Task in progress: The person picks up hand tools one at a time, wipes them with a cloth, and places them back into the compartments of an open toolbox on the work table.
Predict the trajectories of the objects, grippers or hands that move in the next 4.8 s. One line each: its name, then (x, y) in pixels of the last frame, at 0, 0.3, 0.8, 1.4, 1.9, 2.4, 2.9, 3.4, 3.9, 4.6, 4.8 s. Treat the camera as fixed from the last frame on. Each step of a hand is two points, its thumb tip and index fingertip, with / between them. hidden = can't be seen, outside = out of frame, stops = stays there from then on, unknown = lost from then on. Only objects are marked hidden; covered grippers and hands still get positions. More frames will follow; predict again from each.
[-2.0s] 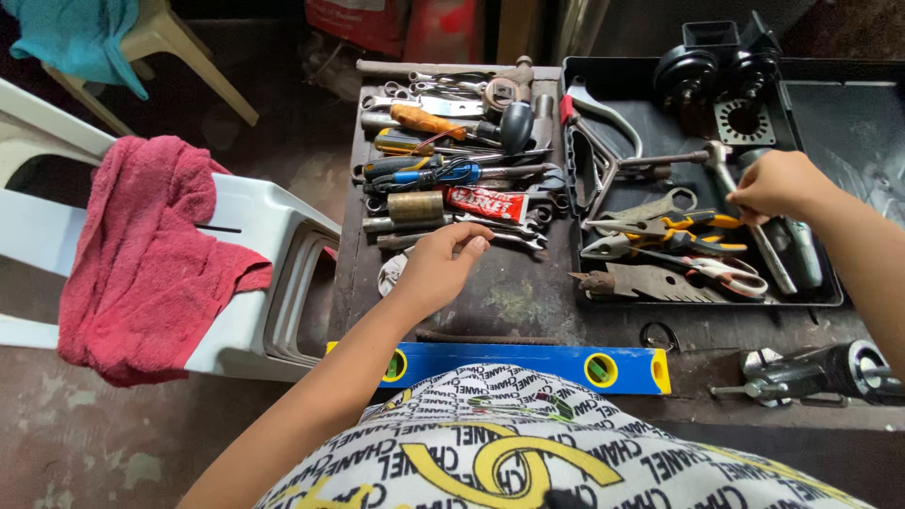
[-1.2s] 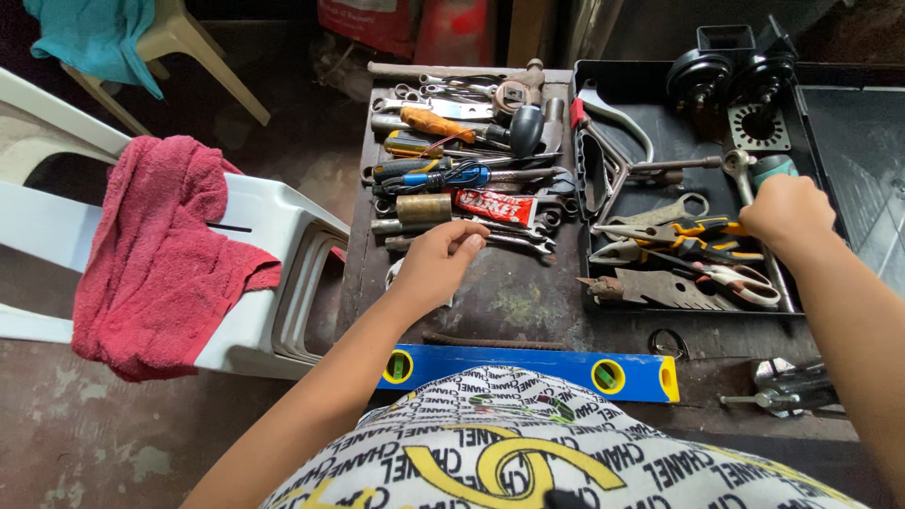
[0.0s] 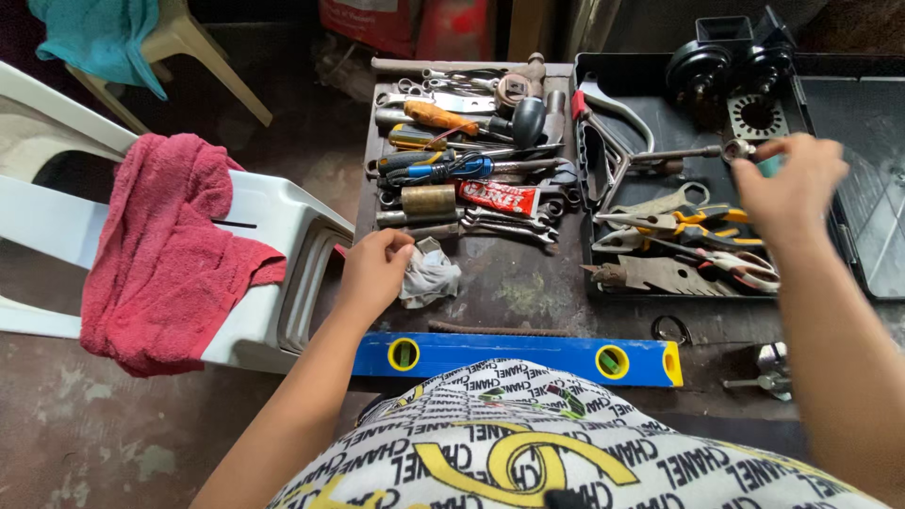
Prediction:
rusty ribbed steel rod: (499, 329) (499, 329) (455, 326) (485, 323) (496, 293) (624, 266) (788, 190) (760, 199) (756, 216) (759, 219) (752, 218)
left hand: (410, 248)/(408, 239) (396, 260)/(393, 252) (391, 303)/(391, 293) (443, 329)/(449, 318) (466, 289)/(469, 289) (492, 230)/(490, 196) (481, 244)/(484, 232) (476, 242)/(478, 230) stops
right hand: (741, 170)/(763, 165) (514, 252)/(509, 240) (483, 331)/(477, 326) (516, 325)/(517, 323) (520, 314)/(516, 295) (611, 269)/(611, 257) (801, 225)/(816, 222) (760, 221)/(776, 224) (767, 244)/(775, 241) (768, 224)/(767, 203) (758, 232)/(753, 208)

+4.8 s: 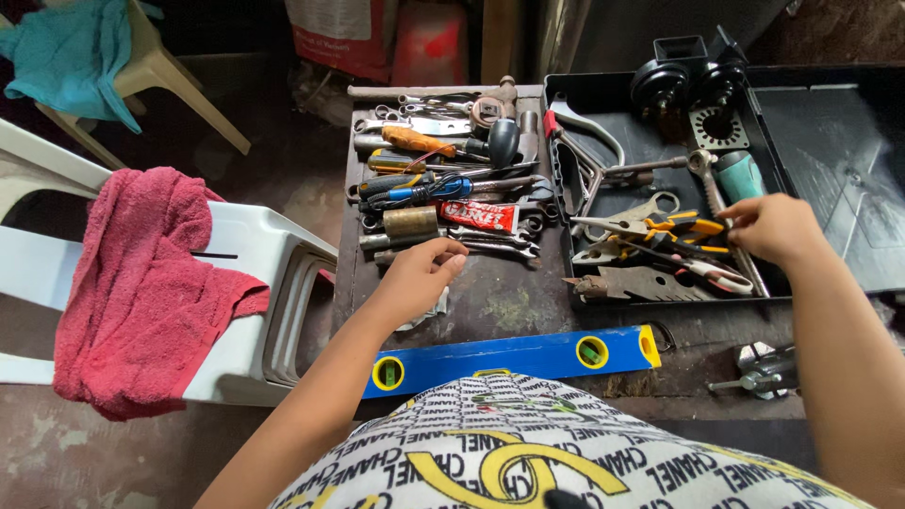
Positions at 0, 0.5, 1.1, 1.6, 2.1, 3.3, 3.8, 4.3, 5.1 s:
wide brass cylinder: (410, 221) (410, 221) (410, 221) (410, 221) (410, 221) (410, 221) (404, 219) (415, 235) (496, 269)
left hand: (462, 263)/(464, 254) (451, 267)/(453, 259) (446, 277)/(447, 269) (442, 287)/(443, 276) (443, 287)/(445, 278) (372, 283)/(370, 276) (385, 245)/(384, 209) (401, 259)/(397, 229) (409, 244)/(407, 238)
right hand: (732, 240)/(726, 217) (733, 248)/(736, 241) (634, 239)/(637, 226) (625, 272)/(616, 261) (607, 241)/(594, 221) (535, 240)/(526, 224) (475, 297)/(464, 284) (474, 283)/(469, 260) (501, 290)/(491, 251)

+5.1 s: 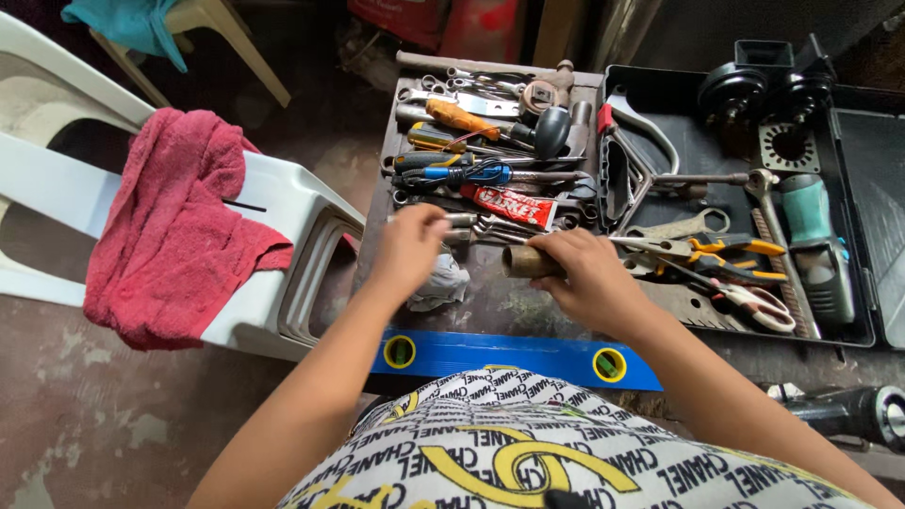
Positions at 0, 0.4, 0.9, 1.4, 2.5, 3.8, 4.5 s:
wide brass cylinder: (532, 262) (661, 109) (650, 96) (490, 284) (500, 276) stops
shiny steel deep socket: (455, 219) (449, 210) (451, 203) (451, 204) (655, 79) (652, 78) (657, 67)
dull steel tube socket: (457, 235) (457, 235) (457, 235) (457, 235) (454, 208) (450, 203) (568, 142)
left hand: (447, 224)/(445, 217) (438, 219)/(435, 211) (428, 225)/(422, 208) (428, 220)/(422, 218) (439, 224)/(441, 207) (433, 223)/(436, 202) (543, 185)/(527, 156)
right hand: (537, 285)/(533, 244) (670, 128)/(664, 102) (653, 119)/(648, 95) (503, 297)/(480, 266) (672, 94)/(671, 90) (663, 99)/(667, 77) (607, 161)/(589, 148)

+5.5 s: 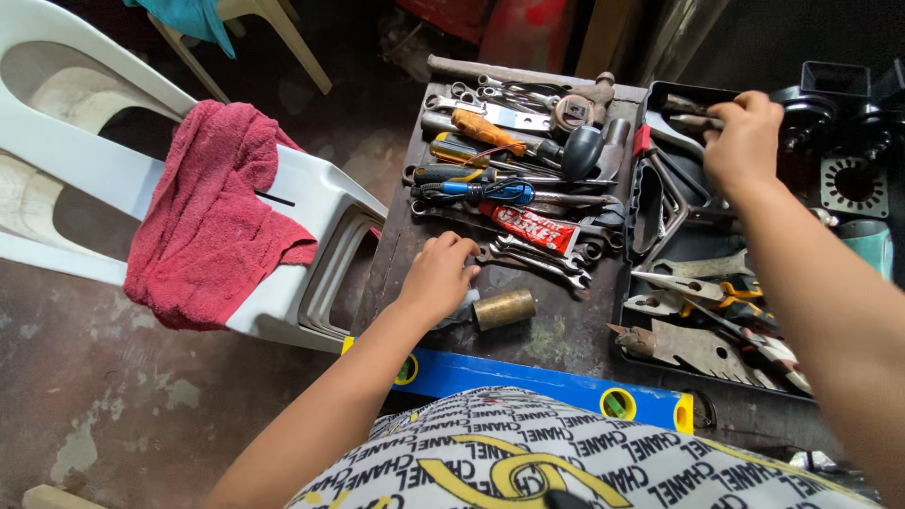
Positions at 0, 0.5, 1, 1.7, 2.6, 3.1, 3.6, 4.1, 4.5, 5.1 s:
wide brass cylinder: (503, 308) (493, 311) (554, 255) (686, 109) (716, 107) (715, 103) (728, 103) stops
red gasket sealant tube: (533, 228) (533, 228) (533, 228) (533, 228) (533, 228) (533, 228) (533, 228) (494, 229) (488, 231) (489, 309)
crumpled white cloth: (460, 305) (460, 305) (460, 305) (460, 305) (460, 305) (460, 305) (438, 299) (428, 308) (438, 297) (438, 297)
left hand: (477, 271)/(475, 254) (470, 276)/(474, 263) (459, 273)/(461, 263) (463, 264)/(464, 257) (464, 262)/(464, 254) (460, 261)/(459, 254) (453, 292)/(452, 263) (441, 304)/(443, 271) (421, 280)/(422, 261) (492, 280)/(507, 283)
right hand: (711, 133)/(710, 117) (514, 335)/(492, 303) (591, 282)/(552, 257) (703, 131)/(692, 103) (716, 134)/(722, 102) (709, 135)/(727, 94) (581, 222)/(574, 205) (517, 253)/(514, 220) (529, 249)/(517, 231) (520, 326)/(514, 280)

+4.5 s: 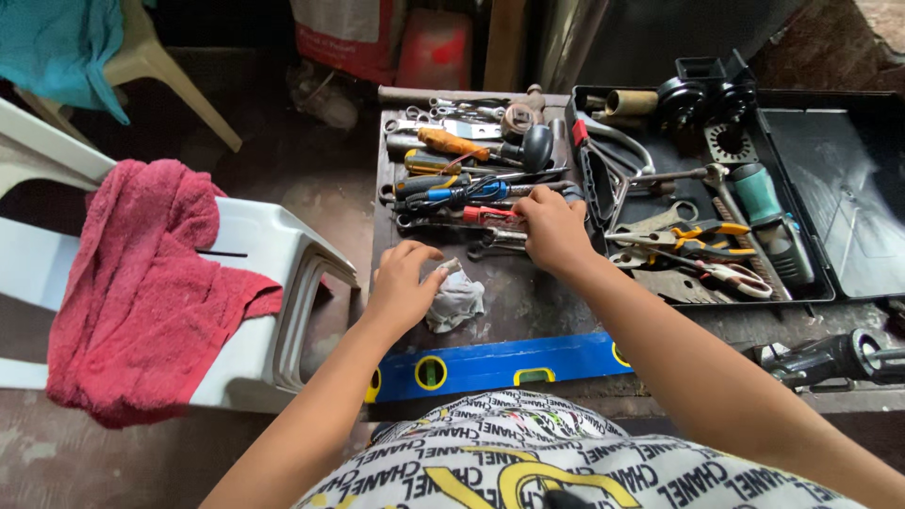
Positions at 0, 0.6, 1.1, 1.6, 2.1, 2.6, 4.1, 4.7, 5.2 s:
red gasket sealant tube: (496, 216) (541, 253) (672, 199) (647, 215) (657, 214) stops
crumpled white cloth: (454, 298) (454, 298) (454, 298) (454, 298) (454, 298) (454, 298) (455, 294) (440, 244) (472, 213)
small dark open-end wrench: (526, 236) (526, 236) (526, 236) (526, 236) (526, 236) (510, 233) (496, 263) (503, 219) (497, 229)
bunch of silver open-end wrenches: (505, 246) (505, 246) (505, 246) (505, 246) (505, 246) (504, 243) (515, 295) stops
left hand: (445, 274)/(441, 257) (522, 247)/(530, 252) (485, 243)/(472, 229) (474, 242)/(472, 237) (440, 238)/(447, 234) (393, 250)/(395, 240) (458, 288)/(451, 264) (416, 230)/(414, 217) (464, 206)/(454, 198)
right hand: (530, 228)/(516, 215) (562, 275)/(551, 234) (684, 217)/(666, 192) (662, 217)/(637, 210) (631, 195)/(629, 179) (528, 251)/(515, 227) (520, 273)/(508, 257) (509, 245)/(508, 243) (483, 260)/(477, 272)

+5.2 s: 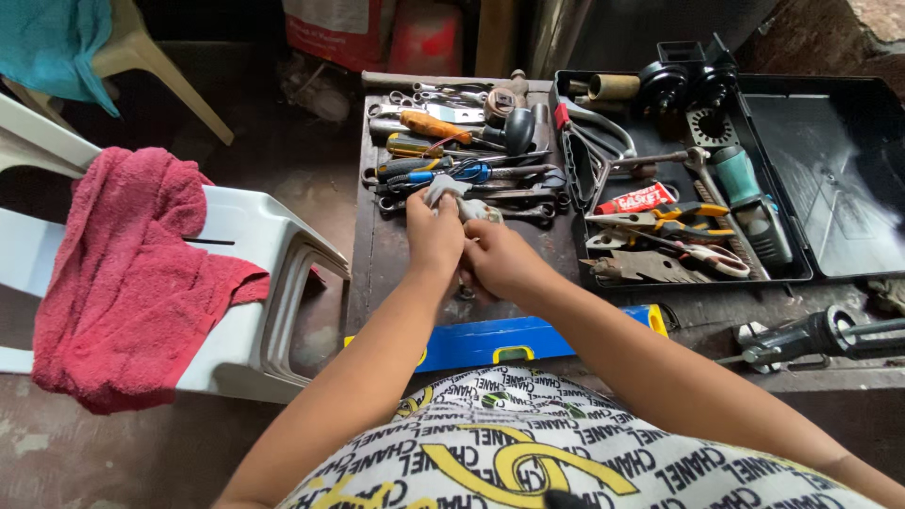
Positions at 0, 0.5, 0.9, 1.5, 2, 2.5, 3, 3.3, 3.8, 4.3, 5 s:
crumpled white cloth: (455, 201) (456, 222) (457, 220) (500, 240) (435, 233) (435, 244) (442, 244) (442, 244) (443, 246) (440, 245) (419, 256)
small dark open-end wrench: (480, 216) (473, 227) (530, 158) (535, 183) (649, 129) (635, 185) (643, 185) stops
left hand: (446, 193)/(437, 186) (443, 191)/(444, 197) (424, 192)/(444, 182) (507, 232)/(485, 214) (441, 221)/(427, 204) (446, 239)/(433, 221) (455, 240)/(445, 224) (456, 240)/(445, 223) (454, 241)/(446, 225) (451, 240)/(440, 227) (412, 241)/(407, 235)
right hand: (464, 245)/(458, 257) (478, 238)/(479, 257) (522, 180)/(510, 188) (529, 188)/(523, 191) (660, 142)/(653, 137) (645, 191)/(642, 180) (652, 186)/(642, 176) (680, 190)/(687, 173) (676, 187)/(683, 172) (673, 187)/(682, 163) (514, 288)/(516, 276)

